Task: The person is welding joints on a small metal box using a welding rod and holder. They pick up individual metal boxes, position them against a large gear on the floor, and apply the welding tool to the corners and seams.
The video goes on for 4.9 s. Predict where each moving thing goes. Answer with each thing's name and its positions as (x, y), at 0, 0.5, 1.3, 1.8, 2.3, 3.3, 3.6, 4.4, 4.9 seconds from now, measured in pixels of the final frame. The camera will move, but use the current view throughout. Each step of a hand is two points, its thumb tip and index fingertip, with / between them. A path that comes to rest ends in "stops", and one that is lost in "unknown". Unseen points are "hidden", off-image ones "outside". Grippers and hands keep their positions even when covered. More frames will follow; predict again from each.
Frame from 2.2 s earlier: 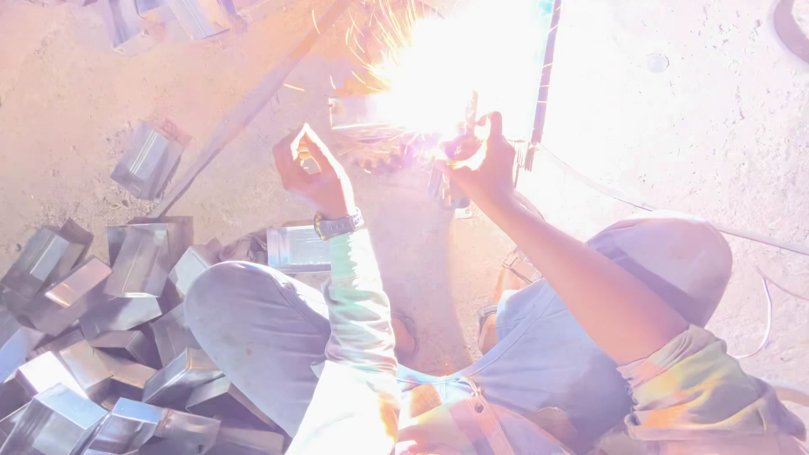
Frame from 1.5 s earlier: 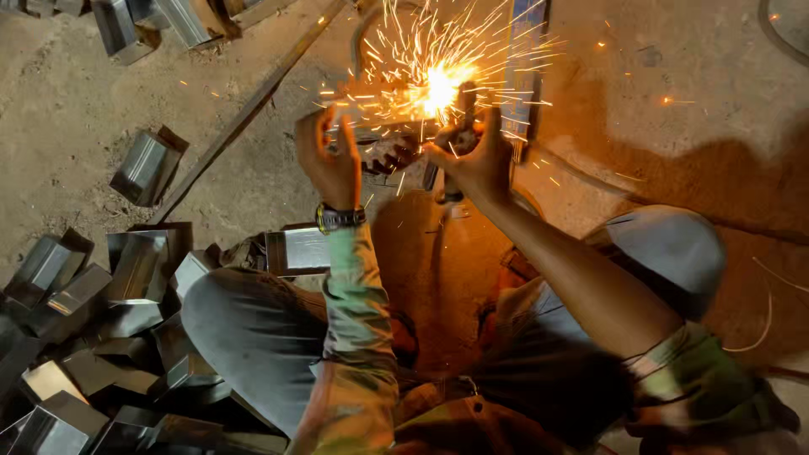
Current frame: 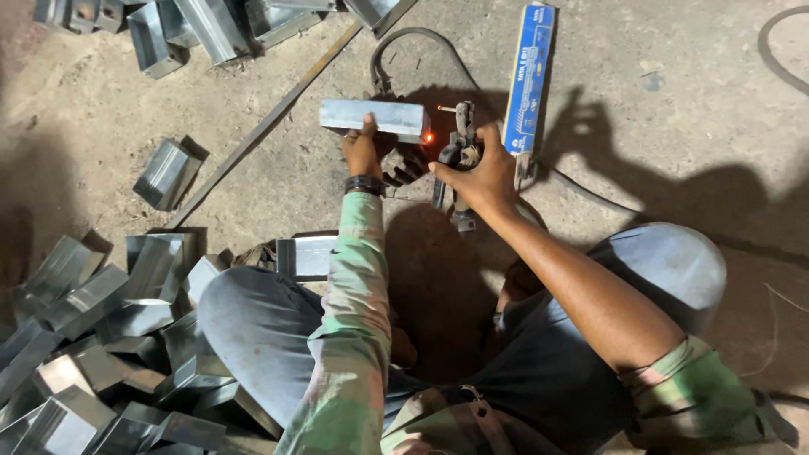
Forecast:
welding electrode holder: (458, 154) (456, 149) (453, 154) (448, 155) (458, 153) (447, 156) (442, 160) (465, 140) (544, 115)
small sheet-metal box: (373, 120) (380, 107) (368, 108) (368, 108) (360, 118) (374, 135) (374, 135) (374, 135) (401, 191)
left hand: (367, 115)/(368, 116) (352, 110)/(356, 117) (295, 142)/(286, 144) (310, 144)/(299, 144) (333, 106)/(322, 98) (327, 101)/(315, 95) (279, 103)/(275, 99) (333, 107)/(320, 93) (382, 189)/(384, 168)
right hand: (433, 164)/(476, 136) (432, 168)/(471, 136) (425, 170)/(462, 136) (418, 173)/(452, 140) (427, 162)/(467, 139) (423, 173)/(461, 141) (416, 178)/(447, 148) (438, 144)/(475, 121) (524, 103)/(571, 96)

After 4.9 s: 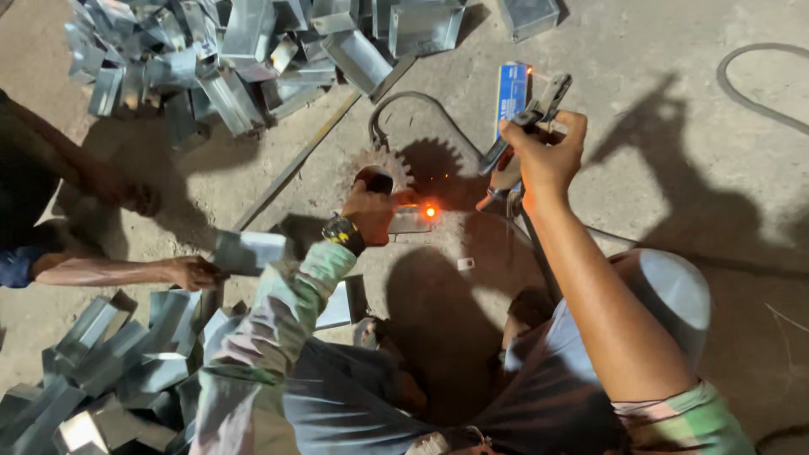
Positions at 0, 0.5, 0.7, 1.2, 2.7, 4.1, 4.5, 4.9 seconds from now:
welding electrode holder: (525, 133) (514, 131) (518, 139) (509, 164) (423, 189) (429, 194) (421, 185) (422, 183)
small sheet-metal box: (340, 241) (340, 241) (340, 241) (330, 231) (351, 151) stops
left hand: (381, 213)/(383, 194) (269, 1)/(260, 0) (311, 167)/(307, 157) (355, 239)/(345, 237) (301, 213)/(284, 205) (314, 204)/(297, 188) stops
right hand: (506, 123)/(548, 115) (492, 129)/(532, 121) (511, 118)/(546, 112) (502, 143)/(526, 136) (406, 214)/(434, 166) (412, 201)/(435, 172) (405, 205)/(429, 172) (403, 206)/(431, 167)

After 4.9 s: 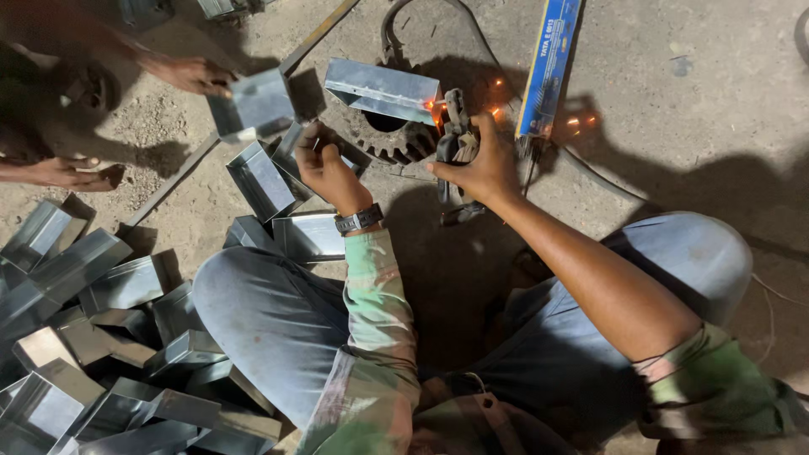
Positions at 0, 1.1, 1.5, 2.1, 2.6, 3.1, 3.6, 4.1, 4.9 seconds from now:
welding electrode holder: (456, 142) (486, 138) (476, 153) (464, 155) (467, 158) (456, 152) (475, 142) (461, 149) (451, 154)
small sheet-metal box: (382, 92) (377, 104) (380, 114) (404, 128) (392, 129) (392, 129) (396, 128) (382, 143) (381, 110)
left hand: (331, 144)/(318, 125) (352, 108)/(342, 112) (369, 86)/(358, 79) (364, 93)/(363, 87) (302, 122)/(302, 121) (306, 126)/(306, 124) (391, 145)/(387, 98) (405, 152)/(402, 143) (348, 113)/(347, 121)
right hand: (432, 165)/(469, 125) (459, 145)/(503, 124) (447, 168)/(496, 140) (435, 178)/(483, 137) (440, 178)/(476, 143) (430, 173)/(473, 131) (444, 154)/(496, 129) (432, 165)/(479, 135) (429, 177)/(469, 137)

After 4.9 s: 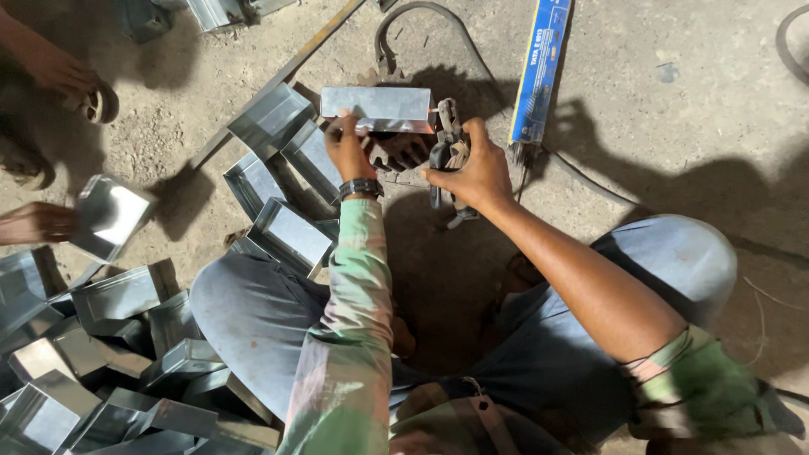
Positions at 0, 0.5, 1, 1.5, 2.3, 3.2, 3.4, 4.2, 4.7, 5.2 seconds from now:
welding electrode holder: (447, 149) (448, 148) (442, 148) (454, 144) (449, 142) (452, 142) (450, 143) (470, 129) (503, 114) (499, 114)
small sheet-metal box: (377, 109) (371, 101) (371, 101) (364, 119) (394, 119) (377, 114) (377, 114) (392, 118) (379, 123) hidden
left hand: (346, 114)/(345, 122) (307, 132)/(297, 132) (309, 134)/(300, 135) (341, 118)/(331, 121) (375, 93)/(370, 85) (315, 102)/(309, 92) (314, 99)/(311, 92) (371, 108)/(358, 89) (356, 135)/(361, 112) (320, 58)/(308, 41)
right hand: (426, 173)/(464, 131) (424, 169)/(456, 135) (418, 171)/(456, 137) (425, 160)/(463, 130) (425, 164)/(467, 126) (426, 166)/(466, 118) (419, 162)/(458, 118) (439, 144)/(483, 118) (476, 110)/(523, 112) (473, 108)/(523, 107)

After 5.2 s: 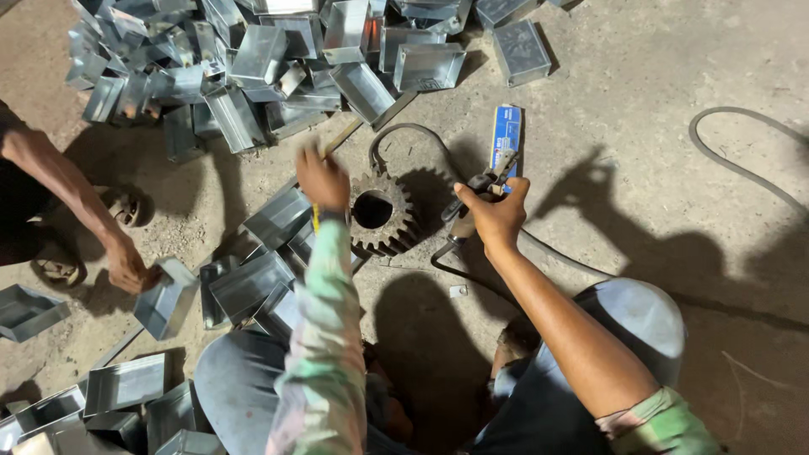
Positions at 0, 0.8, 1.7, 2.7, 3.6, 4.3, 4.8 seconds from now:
welding electrode holder: (483, 190) (470, 209) (437, 222) (436, 226) (445, 209) (437, 219) (437, 215)
small sheet-metal box: (312, 245) (309, 255) (364, 196) (363, 186) (366, 192) (379, 209) (382, 198)
left hand: (326, 149)/(316, 136) (346, 268)/(340, 266) (412, 216)/(395, 202) (310, 234)/(294, 227) (341, 203)/(332, 205) (382, 189)/(385, 183) (358, 178)/(358, 171)
right hand: (460, 185)/(503, 183) (446, 207)/(485, 194) (418, 238)/(450, 207) (413, 238)/(439, 207) (422, 223)/(451, 198) (418, 234)/(447, 206) (417, 233)/(448, 202)

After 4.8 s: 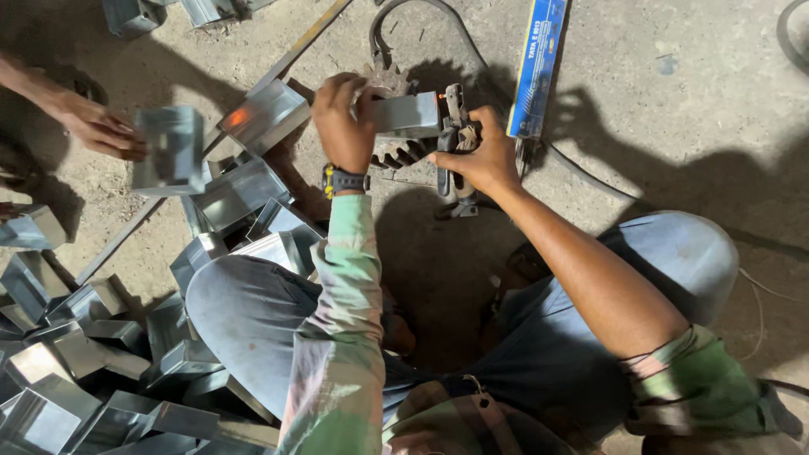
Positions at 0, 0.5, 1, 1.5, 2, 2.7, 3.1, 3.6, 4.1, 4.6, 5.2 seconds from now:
welding electrode holder: (455, 136) (449, 138) (456, 144) (452, 130) (457, 128) (487, 124) (499, 119) (478, 111) (458, 122) (453, 120) (450, 123)
small sheet-metal box: (392, 116) (382, 117) (374, 118) (378, 115) (373, 110) (386, 118) (393, 116) (381, 129) (371, 89) stops
left hand: (363, 91)/(363, 82) (324, 94)/(321, 89) (341, 106)/(334, 103) (334, 99)/(332, 95) (332, 99)/(328, 89) (368, 110)/(354, 94) (390, 133)/(387, 100) (381, 104)/(387, 108) (365, 86)/(365, 87) (322, 112)/(316, 117) (297, 124)/(284, 125)
right hand: (432, 158)/(468, 121) (427, 160)/(463, 120) (439, 139)/(463, 114) (429, 149)/(460, 117) (431, 148)/(458, 102) (474, 105)/(488, 93) (506, 92)/(499, 100) (471, 119)/(488, 94) (438, 144)/(473, 107) (433, 146)/(467, 106) (426, 147)/(457, 104)

